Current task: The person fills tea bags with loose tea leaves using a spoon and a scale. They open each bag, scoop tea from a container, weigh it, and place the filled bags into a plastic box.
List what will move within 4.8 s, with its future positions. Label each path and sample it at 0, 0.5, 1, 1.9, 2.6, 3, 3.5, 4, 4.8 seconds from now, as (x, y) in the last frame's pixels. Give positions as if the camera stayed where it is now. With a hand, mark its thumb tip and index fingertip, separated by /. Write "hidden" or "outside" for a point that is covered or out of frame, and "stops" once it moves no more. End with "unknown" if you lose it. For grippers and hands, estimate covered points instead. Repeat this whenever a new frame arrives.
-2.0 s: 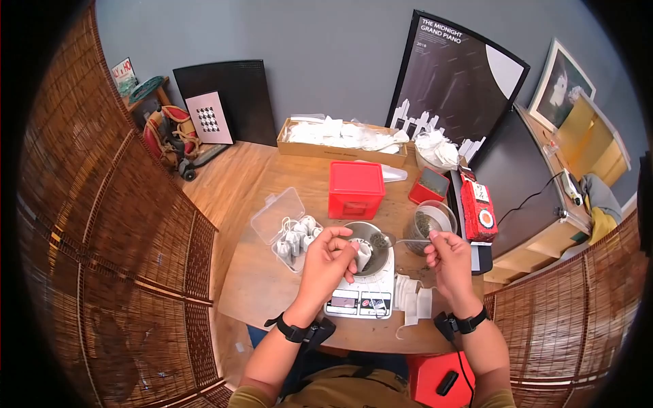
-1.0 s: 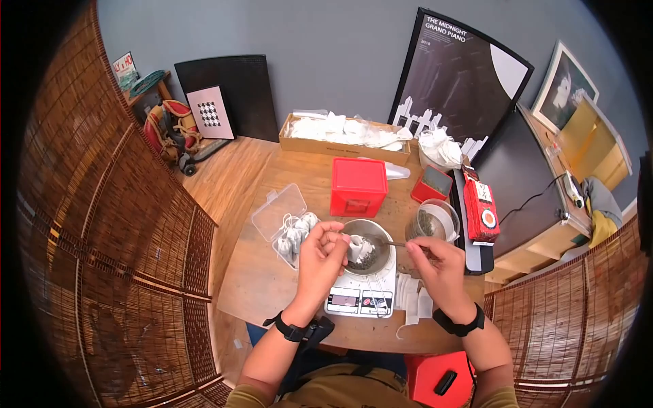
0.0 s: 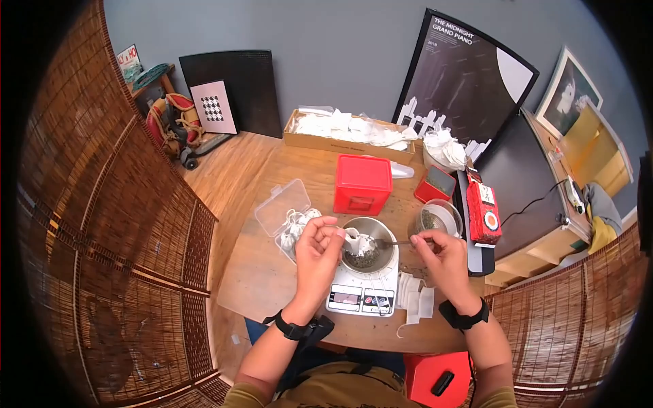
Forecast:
white drawstring tea bag: (351, 242) (349, 239) (351, 241) (364, 251) (352, 239) (351, 240) (358, 244) (366, 250) (354, 242)
metal spoon: (393, 243) (380, 254) (385, 250) (396, 246) (377, 252) (378, 256) (395, 244) (398, 243) (388, 250)
left hand: (342, 231)/(336, 221) (339, 231)/(333, 220) (342, 230)/(334, 220) (359, 240)/(353, 229) (343, 229)/(337, 216) (341, 230)/(335, 219) (349, 232)/(342, 220) (360, 238)/(354, 226) (344, 235)/(340, 223)
right hand: (416, 239)/(417, 242) (402, 245)/(399, 252) (410, 244)/(406, 250) (421, 254)/(423, 251) (399, 253)/(397, 251) (401, 248)/(398, 253) (423, 240)/(419, 247) (425, 247)/(424, 246) (404, 247)/(410, 247)

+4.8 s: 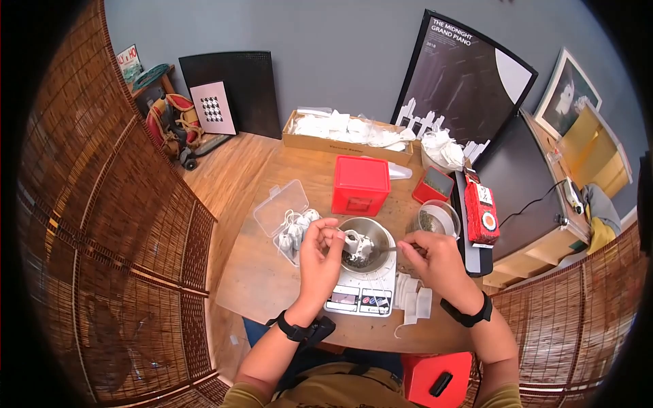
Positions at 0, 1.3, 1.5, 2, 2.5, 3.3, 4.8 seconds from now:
white drawstring tea bag: (351, 242) (348, 241) (348, 241) (344, 236) (365, 247) stops
metal spoon: (385, 250) (377, 253) (377, 252) (378, 252) (409, 234) (435, 231) (445, 229)
left hand: (341, 235)/(337, 223) (337, 234)/(331, 222) (336, 233)/(331, 222) (332, 227)/(325, 217) (358, 238)/(353, 225) (360, 239)/(354, 228) (355, 242)/(355, 237)
right hand: (401, 247)/(407, 247) (399, 238)/(404, 241) (396, 241)/(397, 250) (400, 243)/(397, 252) (435, 226)/(432, 236) (438, 245)/(438, 243) (465, 226)/(460, 234)

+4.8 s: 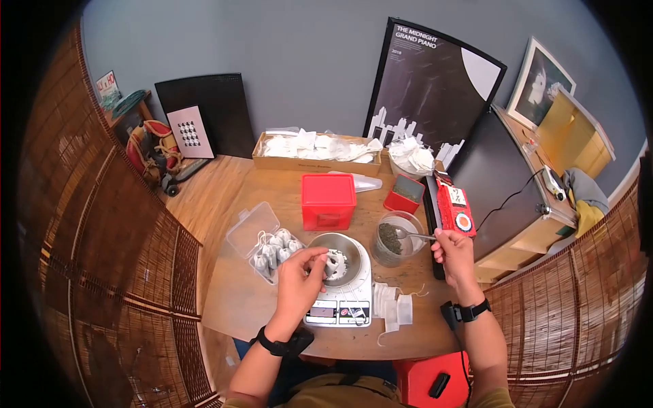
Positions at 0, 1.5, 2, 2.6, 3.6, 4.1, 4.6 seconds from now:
white drawstring tea bag: (333, 262) (344, 270) (333, 263) (326, 260) (298, 310) (302, 310) (304, 310)
metal spoon: (415, 236) (405, 242) (408, 241) (414, 252) (406, 246) stops
left hand: (324, 257)/(325, 252) (339, 267)/(335, 255) (330, 261)/(326, 250) (312, 252)/(307, 243) (286, 303)/(284, 294) (291, 303)/(287, 293) (292, 304)/(288, 293)
right hand: (437, 230)/(433, 238) (422, 237)/(423, 241) (429, 235)/(425, 244) (410, 261)/(422, 247) (405, 326)/(414, 323) (385, 274)/(412, 240) (381, 266)/(416, 240)

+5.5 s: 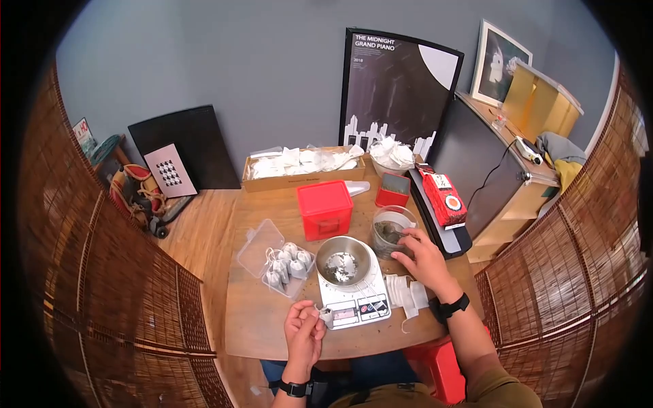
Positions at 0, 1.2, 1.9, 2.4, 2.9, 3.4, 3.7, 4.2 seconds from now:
metal spoon: (396, 233) (396, 233) (396, 233) (396, 233) (396, 233) (396, 233) (396, 233) (424, 239)
clear plastic cup of tea leaves: (392, 232) (374, 244) (373, 240) (368, 240) (371, 237) (408, 238) (402, 239) (406, 236)
right hand: (395, 255)/(402, 244) (372, 278)/(391, 255) (368, 275)/(381, 255) (364, 273)/(382, 256) (366, 271)/(390, 255) (408, 248)/(430, 250) (408, 257)/(420, 254) (438, 233)/(437, 230)

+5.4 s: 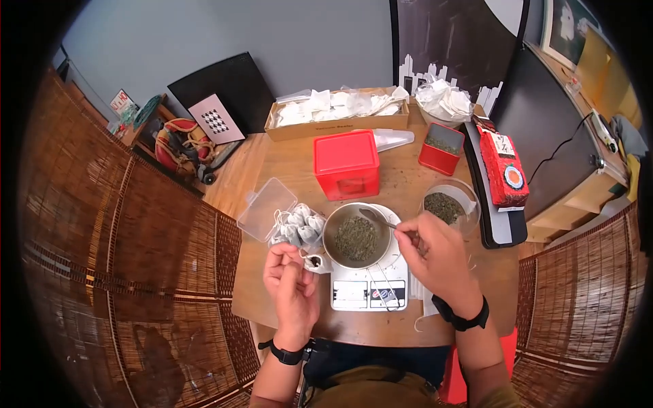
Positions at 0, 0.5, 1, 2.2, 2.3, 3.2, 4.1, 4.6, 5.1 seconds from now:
white drawstring tea bag: (317, 264) (326, 228) (332, 227) (351, 237) (351, 237) (344, 238) (332, 234) (345, 234) (342, 233)
metal spoon: (382, 221) (383, 223) (381, 236) (412, 232) (413, 230) (387, 224) (383, 243) (406, 234) (395, 223)
left hand: (300, 256)/(293, 248) (309, 221)/(300, 207) (317, 219)/(309, 207) (342, 229)/(341, 214) (342, 229)/(340, 213) (338, 228)/(335, 213) (321, 223)/(318, 207) (338, 230)/(336, 211) (334, 226)/(332, 212)
right hand: (401, 236)/(406, 233) (407, 227)/(405, 223) (404, 230)/(397, 229) (457, 229)/(447, 227) (458, 228)/(448, 226) (423, 228)/(418, 223) (405, 244)/(400, 239) (436, 231)/(428, 229) (434, 221)/(427, 219)

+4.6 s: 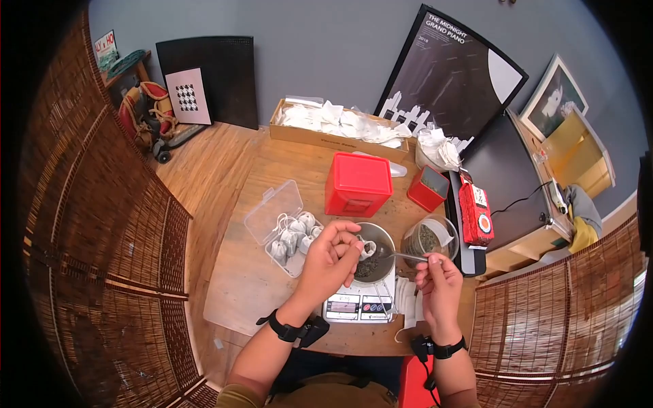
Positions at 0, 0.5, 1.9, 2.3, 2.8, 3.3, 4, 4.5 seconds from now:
white drawstring tea bag: (366, 250) (361, 248) (375, 267) (373, 271) stops
left hand: (361, 245)/(358, 228) (357, 242)/(352, 227) (369, 254)/(367, 236) (361, 262)/(362, 242) (362, 264)/(361, 260) (360, 266)/(362, 261) stops
right hand: (435, 256)/(426, 254) (444, 248)/(436, 246) (386, 274)/(388, 266) (389, 277)/(390, 274) (387, 276)/(393, 262) (377, 277)/(381, 261) (374, 276)/(376, 255) (368, 278)/(369, 260)

